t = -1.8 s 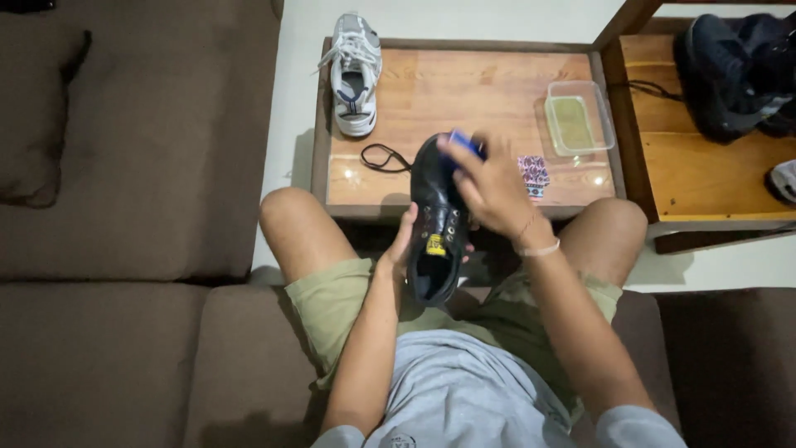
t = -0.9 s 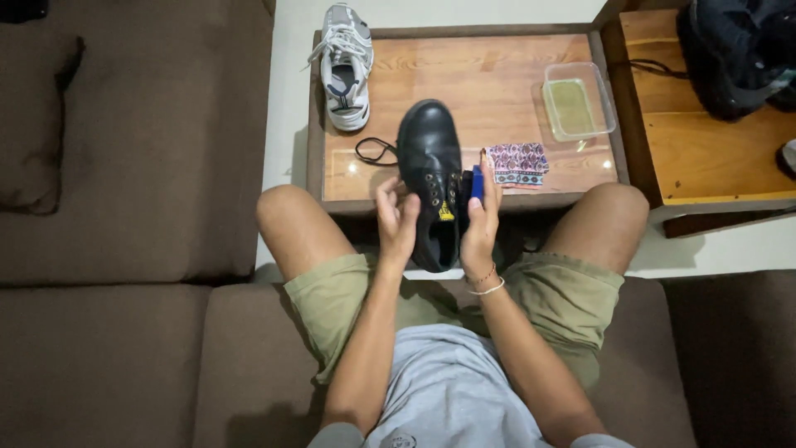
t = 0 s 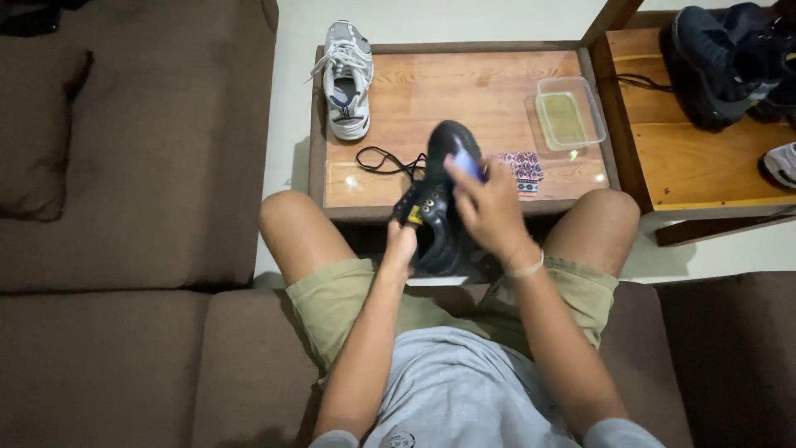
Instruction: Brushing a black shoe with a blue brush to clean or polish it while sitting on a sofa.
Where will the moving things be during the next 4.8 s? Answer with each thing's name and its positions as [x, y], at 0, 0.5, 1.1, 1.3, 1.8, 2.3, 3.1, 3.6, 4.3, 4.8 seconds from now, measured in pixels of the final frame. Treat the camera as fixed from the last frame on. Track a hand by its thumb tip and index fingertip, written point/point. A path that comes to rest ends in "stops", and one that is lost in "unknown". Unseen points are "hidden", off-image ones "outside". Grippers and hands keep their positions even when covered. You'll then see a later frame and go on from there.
blue shoe brush: [465, 165] [452, 199] [440, 240] [478, 143] [475, 149] [458, 192] [455, 185] [454, 187] [440, 239] [472, 188]
left hand: [422, 204]/[415, 201] [427, 205]/[422, 198] [415, 211]/[415, 203] [422, 221]/[426, 213] [424, 220]/[428, 206] [417, 218]/[417, 213] [416, 216]/[417, 209] [421, 212]/[422, 203] [423, 221]/[426, 209] [428, 225]/[422, 206]
right hand: [458, 189]/[445, 162] [447, 222]/[433, 198] [439, 262]/[420, 246] [467, 166]/[455, 138] [468, 173]/[453, 149] [451, 215]/[438, 193] [448, 208]/[436, 184] [445, 205]/[432, 181] [435, 262]/[422, 243] [469, 211]/[454, 190]

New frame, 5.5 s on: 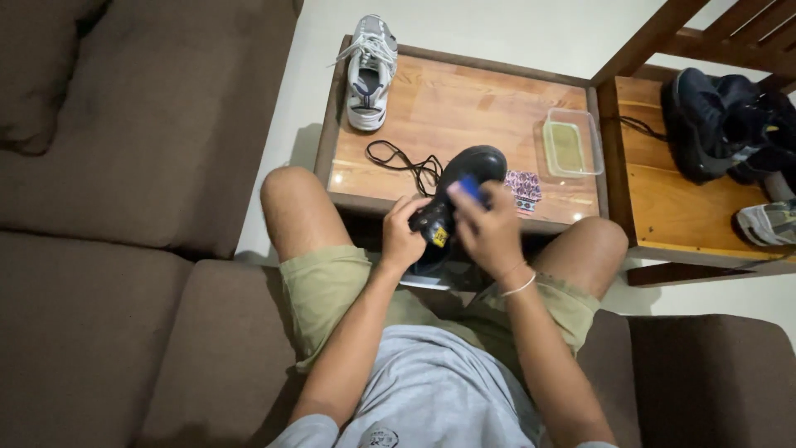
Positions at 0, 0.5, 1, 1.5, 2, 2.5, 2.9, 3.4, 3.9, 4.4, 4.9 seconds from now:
black leather shoe: [450, 207] [435, 192] [436, 193] [410, 187] [420, 190] [439, 183] [439, 188] [452, 193] [436, 210] [455, 236] [447, 228]
blue shoe brush: [469, 192] [453, 223] [461, 220] [435, 243] [443, 238] [464, 211] [464, 203] [480, 196] [466, 240] [488, 180] [463, 187]
left hand: [430, 222]/[434, 201] [415, 201]/[416, 193] [435, 210]/[434, 200] [395, 231]/[394, 218] [443, 228]/[439, 211] [436, 216]/[425, 196] [435, 221]/[421, 197] [436, 220]/[416, 189] [413, 226]/[446, 232] [467, 269]/[454, 211] [462, 258]/[442, 195]
right hand: [461, 214]/[452, 189] [443, 242]/[436, 220] [446, 244]/[446, 218] [425, 261]/[415, 244] [436, 257]/[425, 239] [454, 229]/[456, 203] [454, 218]/[453, 191] [470, 207]/[476, 180] [461, 260]/[459, 232] [480, 199]/[467, 180] [456, 207]/[440, 191]

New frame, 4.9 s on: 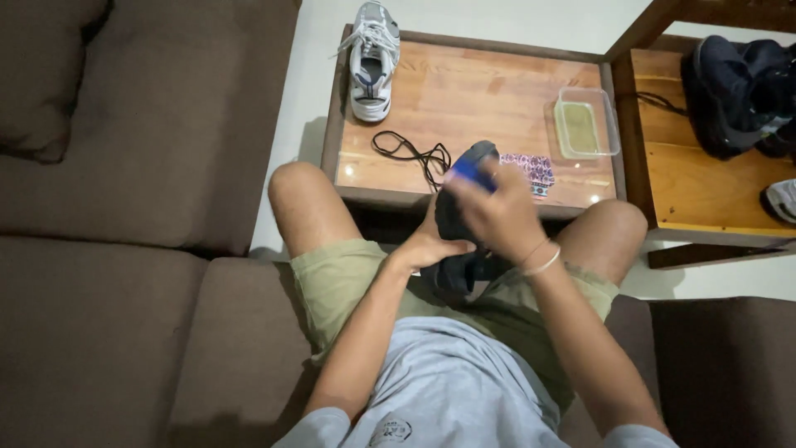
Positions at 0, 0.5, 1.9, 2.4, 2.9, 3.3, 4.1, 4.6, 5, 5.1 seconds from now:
black leather shoe: [456, 218] [460, 185] [414, 184] [410, 184] [402, 183] [404, 189] [454, 186] [455, 191] [465, 197] [464, 205]
blue shoe brush: [470, 175] [436, 205] [495, 208] [500, 202] [463, 215] [478, 207] [467, 225] [460, 223] [479, 211] [499, 189]
left hand: [473, 248]/[450, 185] [481, 240]/[443, 177] [436, 202]/[415, 177] [428, 192]/[411, 177] [401, 184]/[423, 180] [404, 181]/[427, 182] [437, 226]/[437, 213] [442, 229]/[447, 218] [441, 227]/[450, 214] [442, 228]/[454, 207]
right hand: [465, 196]/[447, 181] [436, 223]/[419, 216] [478, 219]/[488, 196] [482, 211]/[495, 187] [448, 237]/[451, 215] [462, 229]/[467, 205] [455, 248]/[453, 225] [453, 241]/[441, 225] [476, 221]/[464, 202] [489, 208]/[481, 188]

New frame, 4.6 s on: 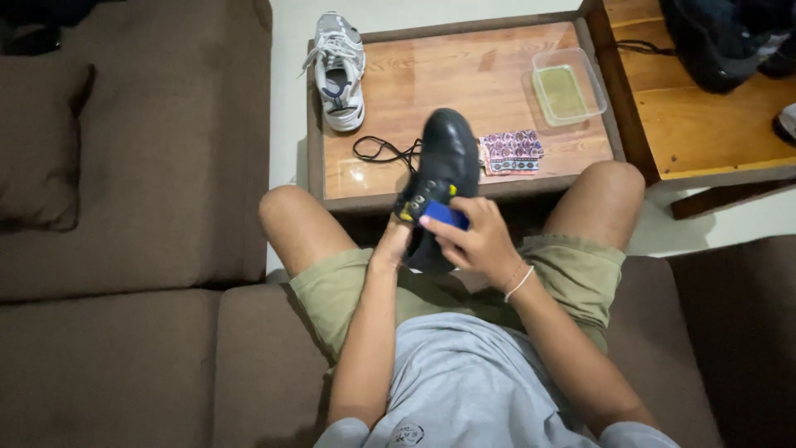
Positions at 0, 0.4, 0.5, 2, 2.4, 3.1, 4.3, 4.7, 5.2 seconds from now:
black leather shoe: [442, 184] [451, 189] [450, 197] [450, 188] [455, 192] [449, 184] [422, 179] stops
blue shoe brush: [444, 218] [462, 202] [478, 176] [487, 135] [503, 137] [492, 149] [452, 181] [438, 230] [434, 231]
left hand: [436, 225]/[439, 213] [433, 223]/[438, 209] [433, 224]/[440, 201] [420, 209]/[430, 184] [424, 209]/[434, 186] [415, 218]/[423, 186] [413, 207]/[421, 211] [401, 216]/[409, 218] [373, 249]/[380, 248]
right hand: [441, 237]/[425, 223] [461, 212]/[445, 197] [473, 196]/[459, 178] [476, 152]/[465, 129] [483, 156]/[477, 130] [478, 166]/[475, 139] [444, 203]/[433, 180] [433, 250]/[418, 234] [433, 252]/[416, 238]

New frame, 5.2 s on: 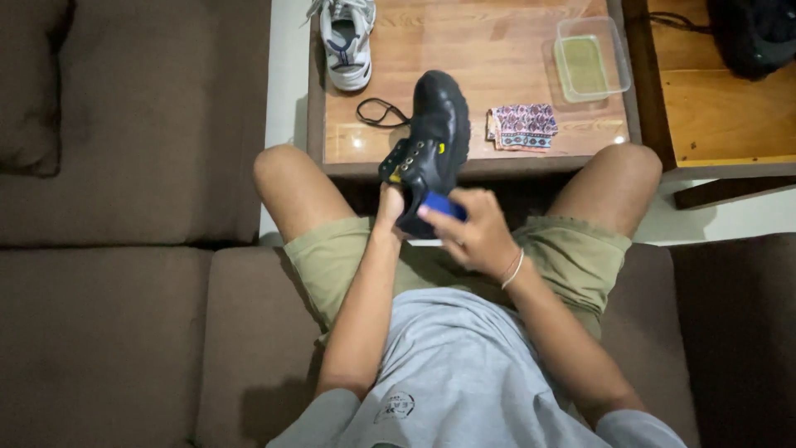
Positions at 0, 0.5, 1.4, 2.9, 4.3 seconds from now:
black leather shoe: [430, 152] [450, 159] [445, 156] [463, 173] [437, 153]
blue shoe brush: [442, 208] [471, 161] [463, 190] [484, 144] [456, 190]
left hand: [374, 221]/[381, 221] [414, 193]/[420, 192] [433, 177]/[430, 168] [452, 200]/[449, 170] [420, 172]/[422, 165]
right hand: [439, 230]/[423, 214] [464, 185]/[451, 166] [456, 214]/[447, 191] [479, 166]/[464, 147] [445, 211]/[436, 189]

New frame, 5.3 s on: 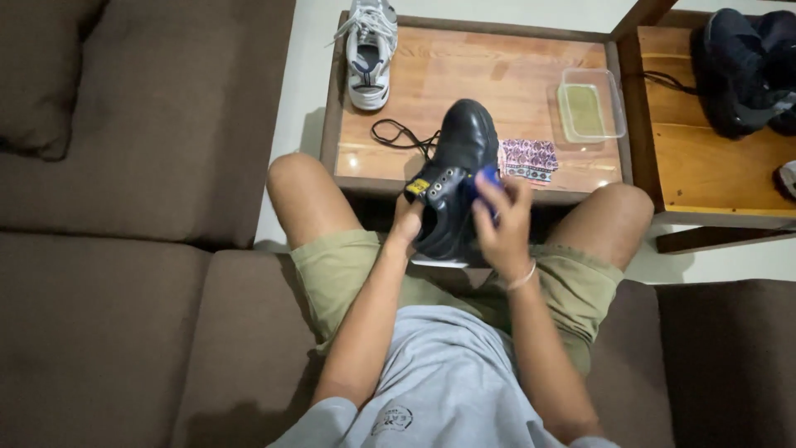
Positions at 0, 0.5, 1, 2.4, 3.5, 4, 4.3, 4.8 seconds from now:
black leather shoe: [454, 178] [460, 183] [459, 184] [463, 187] [462, 179] [456, 195] [449, 204] [460, 211]
blue shoe brush: [488, 187] [510, 167] [480, 170] [477, 153] [510, 135] [494, 170] [477, 185] [470, 153]
left hand: [430, 186]/[431, 182] [435, 199]/[437, 192] [435, 204]/[439, 191] [448, 207]/[446, 177] [446, 201]/[437, 173] [446, 192]/[467, 194] [469, 221]/[456, 190] [473, 228]/[457, 181]
right hand: [477, 204]/[476, 178] [499, 183]/[503, 156] [470, 192]/[462, 168] [471, 176]/[459, 152] [501, 150]/[509, 119] [491, 187]/[493, 157] [470, 203]/[457, 186] [464, 175]/[445, 155]

